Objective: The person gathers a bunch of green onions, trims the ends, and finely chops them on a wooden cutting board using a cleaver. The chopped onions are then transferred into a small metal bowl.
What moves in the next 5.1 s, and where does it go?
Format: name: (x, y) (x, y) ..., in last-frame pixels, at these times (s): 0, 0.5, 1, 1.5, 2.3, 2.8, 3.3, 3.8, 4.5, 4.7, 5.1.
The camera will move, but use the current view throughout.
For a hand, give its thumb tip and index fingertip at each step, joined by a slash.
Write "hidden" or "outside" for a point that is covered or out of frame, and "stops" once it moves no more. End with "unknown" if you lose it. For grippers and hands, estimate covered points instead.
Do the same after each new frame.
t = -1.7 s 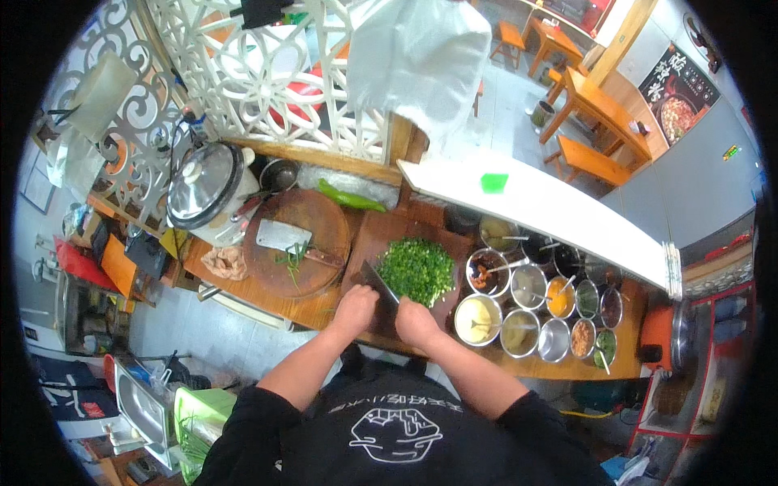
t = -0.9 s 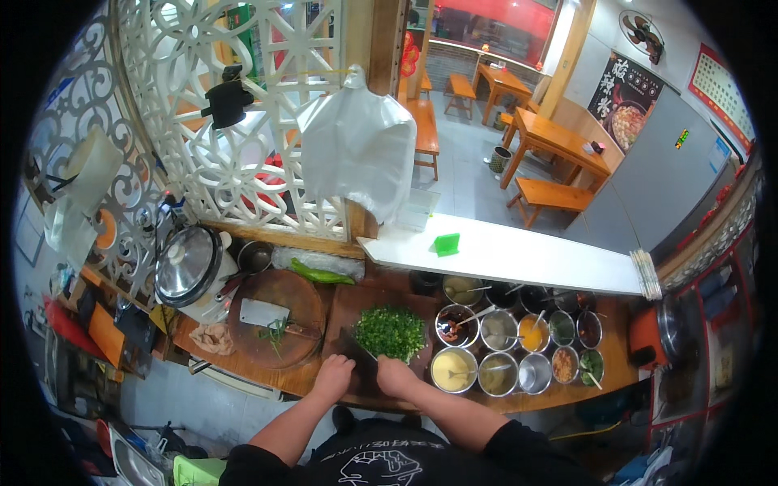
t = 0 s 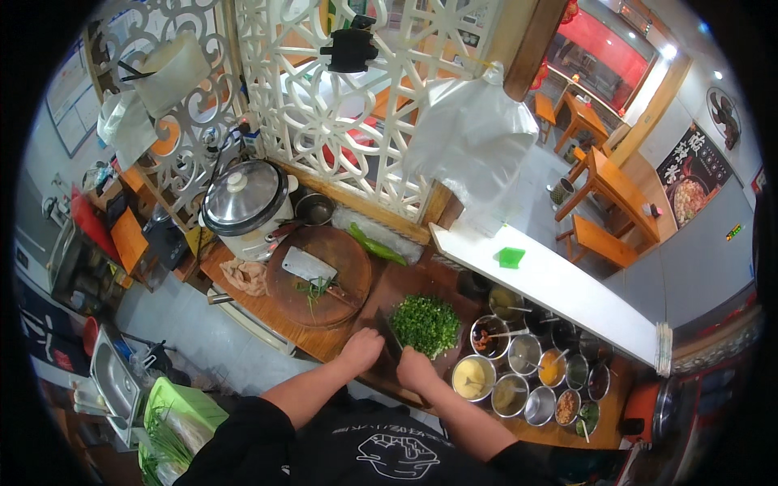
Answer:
large dark cleaver with wooden handle: (389, 333) (389, 330) (386, 326) (380, 329) (379, 327) (379, 328) (380, 332) (388, 330) (402, 332) (420, 332) (440, 340)
left hand: (375, 347)/(376, 345) (371, 349)/(375, 346) (372, 345)/(373, 343) (366, 345)/(366, 344) (362, 345)/(366, 342) (363, 343)/(365, 341) (367, 346)/(370, 343) (367, 348)/(366, 345) (327, 309)/(328, 307) (355, 328)/(365, 316) (413, 373)/(436, 345)
right hand: (403, 360)/(406, 358) (403, 358)/(405, 356) (401, 357)/(401, 354) (392, 363)/(393, 359) (394, 358)/(394, 353) (392, 361)/(392, 359) (394, 363)/(396, 359) (406, 358)/(407, 354) (412, 362)/(414, 358) (418, 363)/(419, 356) (435, 372)/(433, 364)

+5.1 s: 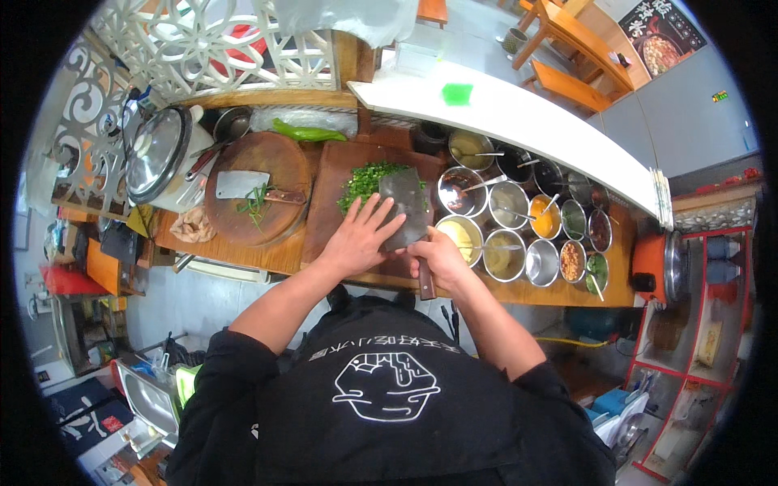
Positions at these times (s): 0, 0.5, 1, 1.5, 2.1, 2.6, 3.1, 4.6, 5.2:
large dark cleaver with wooden handle: (404, 209) (421, 210) (385, 198) (384, 229) (413, 233) (365, 211) (443, 273) (581, 292) (526, 223)
pile of chopped green onions: (374, 188) (374, 188) (374, 188) (390, 189) (388, 196) stops
small metal bowl of green onions with spoon: (574, 220) (574, 220) (574, 220) (574, 220) (574, 220) (574, 220) (574, 220) (567, 213) (474, 214)
left hand: (388, 254)/(402, 215) (373, 215)/(354, 183) (321, 201)/(352, 209) (378, 248)/(403, 212) (368, 238)/(368, 194) (298, 185)/(346, 197) (491, 220)/(492, 214) (544, 235)/(551, 231) (458, 257)/(466, 253)
right hand: (409, 247)/(404, 238) (430, 261)/(426, 250) (403, 244)/(399, 227) (402, 265)/(388, 252) (448, 283)/(436, 262) (383, 255)/(385, 253) (455, 305)/(452, 291) (588, 348)/(587, 321) (537, 290)/(531, 264)

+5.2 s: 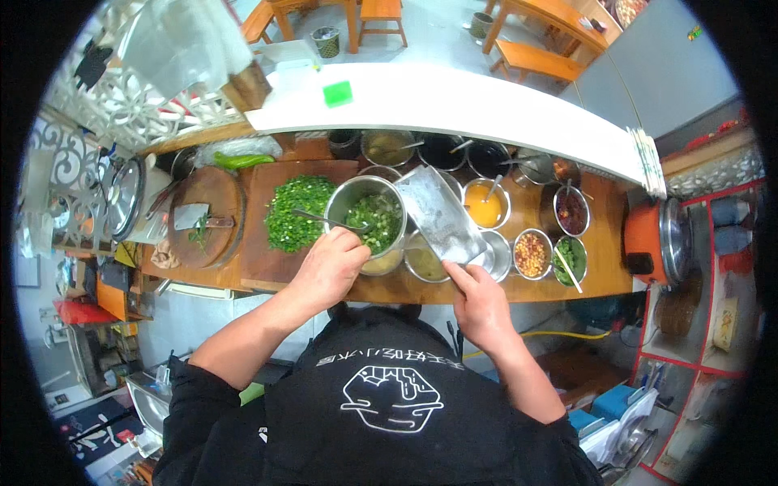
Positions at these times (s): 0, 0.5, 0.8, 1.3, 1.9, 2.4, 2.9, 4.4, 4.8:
large dark cleaver with wooden handle: (439, 216) (373, 221) (362, 248) (345, 238) (325, 250) (331, 254) (309, 255) (257, 195) (261, 192)
pile of chopped green onions: (299, 213) (299, 213) (299, 213) (299, 213) (306, 207) (305, 206) (299, 205) (283, 190) (283, 190)
small metal bowl of green onions with spoon: (366, 216) (265, 190) (258, 168) stops
left hand: (358, 263)/(364, 258) (265, 225)/(266, 225) (261, 191)/(261, 193) (261, 199)/(260, 182) (308, 242)/(291, 206) (323, 242)/(304, 205) (309, 233)/(296, 213) (276, 146)/(269, 156) (271, 151)/(268, 151)
right hand: (463, 292)/(449, 262) (383, 293)/(388, 257) (364, 309)/(371, 282) (336, 297)/(350, 274) (316, 301)/(327, 278) (328, 296)/(334, 288) (308, 295)/(310, 287) (278, 214)/(279, 216) (277, 220)/(281, 219)

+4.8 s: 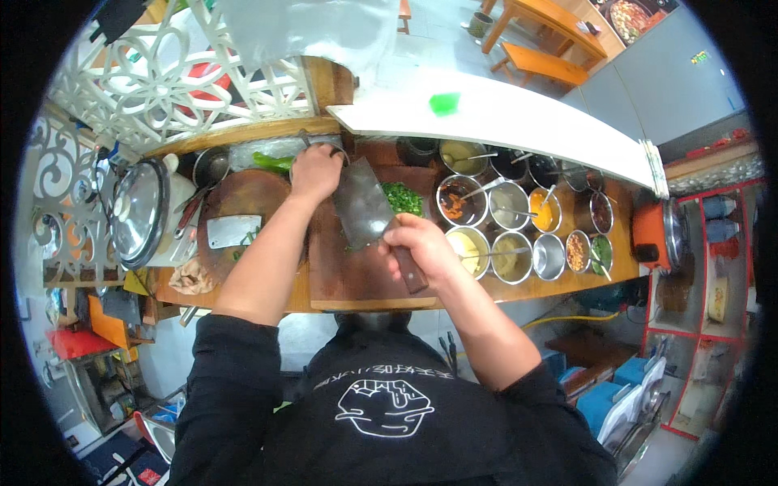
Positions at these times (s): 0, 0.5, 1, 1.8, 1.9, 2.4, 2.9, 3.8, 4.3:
large dark cleaver with wooden handle: (362, 203) (430, 215) (403, 230) (407, 248) (394, 251) (391, 249) (348, 195) (355, 188) (362, 184)
pile of chopped green onions: (400, 199) (400, 199) (391, 207) (383, 209) (382, 208) (380, 212) (330, 161) stops
left hand: (340, 154)/(330, 153) (398, 203)/(394, 188) (382, 223)/(370, 189) (401, 240)/(378, 210) (401, 241)/(379, 213) (394, 235)/(376, 209) (342, 161)/(329, 150) (322, 175)/(340, 162) (307, 182)/(328, 155)
right hand: (388, 235)/(389, 234) (434, 265)/(439, 244) (417, 283)/(421, 262) (400, 294)/(402, 284) (391, 295)/(392, 285) (391, 300)/(390, 289) (352, 219)/(355, 216) (373, 201)/(375, 201) (388, 203)/(386, 204)

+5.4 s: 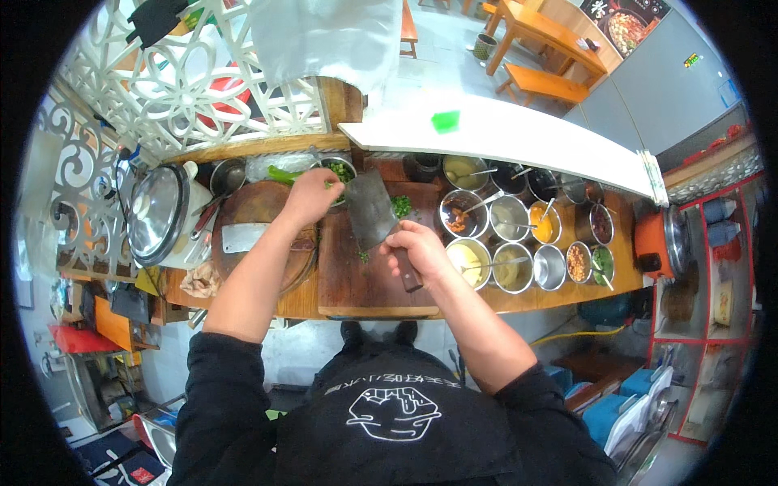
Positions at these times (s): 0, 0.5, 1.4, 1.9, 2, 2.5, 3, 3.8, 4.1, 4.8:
large dark cleaver with wooden handle: (370, 209) (345, 202) (363, 224) (427, 215) (426, 215) (401, 215) (389, 243) (414, 260) (387, 255) (359, 211)
left hand: (339, 179)/(333, 179) (276, 153)/(320, 159) (322, 219)/(341, 190) (389, 230)/(378, 199) (396, 219)/(380, 189) (393, 220)/(382, 200) (386, 259)/(378, 230) (392, 252)/(374, 220) (394, 247)/(374, 221) (362, 186)/(346, 170)
right hand: (390, 237)/(390, 236) (373, 242)/(369, 237) (390, 262)/(376, 244) (430, 261)/(436, 239) (429, 258)/(436, 237) (416, 259)/(418, 237) (412, 289)/(411, 267) (415, 302)/(421, 287) (391, 299)/(391, 289) (364, 253)/(364, 246)

